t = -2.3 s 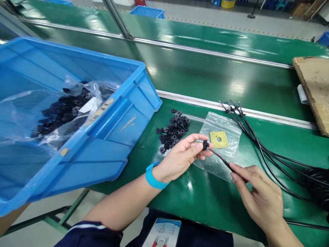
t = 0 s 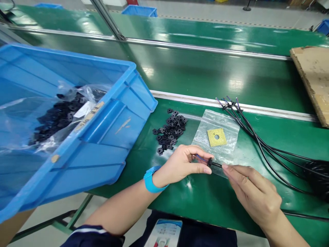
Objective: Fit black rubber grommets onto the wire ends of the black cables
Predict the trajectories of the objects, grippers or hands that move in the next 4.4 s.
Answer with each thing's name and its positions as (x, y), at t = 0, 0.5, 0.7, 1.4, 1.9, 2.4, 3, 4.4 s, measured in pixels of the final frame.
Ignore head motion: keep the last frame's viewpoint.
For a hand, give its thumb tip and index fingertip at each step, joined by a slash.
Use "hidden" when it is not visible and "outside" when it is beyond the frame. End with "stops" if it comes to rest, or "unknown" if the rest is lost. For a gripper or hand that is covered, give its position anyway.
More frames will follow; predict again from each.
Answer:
black rubber grommet: (210, 163) (210, 176) (211, 180) (221, 170) (217, 174) (217, 181) (219, 177) (225, 143)
black cable with exposed wire ends: (220, 166) (219, 178) (219, 180) (225, 172) (221, 176) (220, 182) (225, 181) (239, 152)
left hand: (212, 171)/(212, 157) (214, 188)/(217, 174) (215, 192)/(219, 177) (218, 188)/(221, 156) (220, 186)/(218, 169) (223, 195)/(220, 180) (221, 190)/(220, 173) (209, 158)/(205, 141)
right hand: (233, 173)/(225, 165) (223, 182)/(218, 177) (222, 183)/(217, 185) (226, 174)/(225, 172) (224, 181)/(223, 174) (219, 181)/(221, 193) (224, 182)/(222, 179) (236, 152)/(230, 145)

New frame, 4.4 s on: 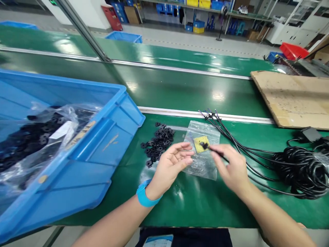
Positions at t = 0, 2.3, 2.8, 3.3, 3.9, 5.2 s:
bundle of black cables with grommets and red connectors: (301, 170) (269, 165) (294, 168) (292, 172) (302, 169) (272, 171)
right hand: (214, 151)/(209, 146) outside outside outside (327, 134)/(328, 128) outside

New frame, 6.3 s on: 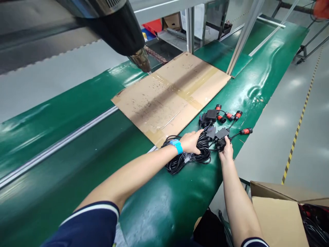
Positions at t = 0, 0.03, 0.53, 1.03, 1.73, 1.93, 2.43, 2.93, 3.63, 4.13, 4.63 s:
bundle of black cables with grommets and red connectors: (190, 151) (189, 150) (173, 108) (175, 105) (205, 123) stops
bunch of coiled black cables with adapters: hidden hidden hidden hidden outside outside (313, 241) outside hidden hidden outside
open cardboard box: (293, 220) (293, 220) (293, 220) (293, 220) outside outside outside stops
left hand: (199, 153)/(203, 130) (198, 152)/(204, 128) (177, 115)/(193, 102) (186, 105)/(191, 100) outside (243, 242)/outside outside/(324, 246) outside unknown
right hand: (225, 136)/(227, 137) (224, 136)/(226, 136) (202, 134)/(202, 135) unknown

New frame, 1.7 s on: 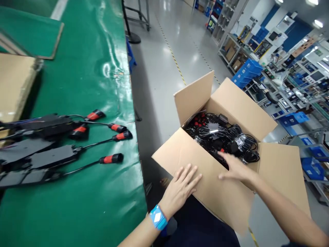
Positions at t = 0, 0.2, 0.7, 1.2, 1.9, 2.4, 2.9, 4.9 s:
bunch of coiled black cables with adapters: (203, 142) (203, 142) (203, 134) (224, 129) (261, 78) (243, 92) (212, 142) (233, 114)
open cardboard box: (224, 148) (222, 144) (229, 142) stops
left hand: (194, 190)/(201, 175) (188, 175)/(197, 165) (210, 140)/(208, 131) (218, 133)/(216, 129) (269, 96)/(263, 92) (244, 102)/(241, 95) (204, 137)/(208, 136) (232, 118)/(232, 121)
right hand: (221, 170)/(220, 152) (223, 183)/(221, 170) (221, 183)/(218, 174) (241, 164)/(241, 161) (239, 131)/(232, 133) (252, 146)/(247, 151) (244, 171)/(243, 180) unknown

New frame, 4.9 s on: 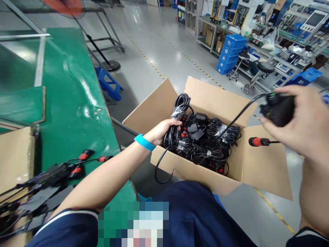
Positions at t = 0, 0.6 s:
bunch of coiled black cables with adapters: (176, 122) (182, 136)
left hand: (181, 124)/(180, 127) (184, 135)/(184, 136)

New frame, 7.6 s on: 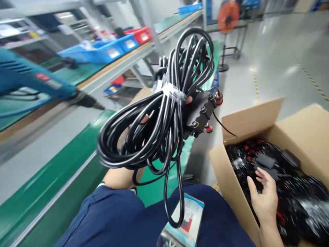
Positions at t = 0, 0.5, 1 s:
bunch of coiled black cables with adapters: hidden (80, 136) (109, 169)
right hand: (249, 178)/(260, 169) (224, 159)/(229, 152) (208, 157)/(212, 149)

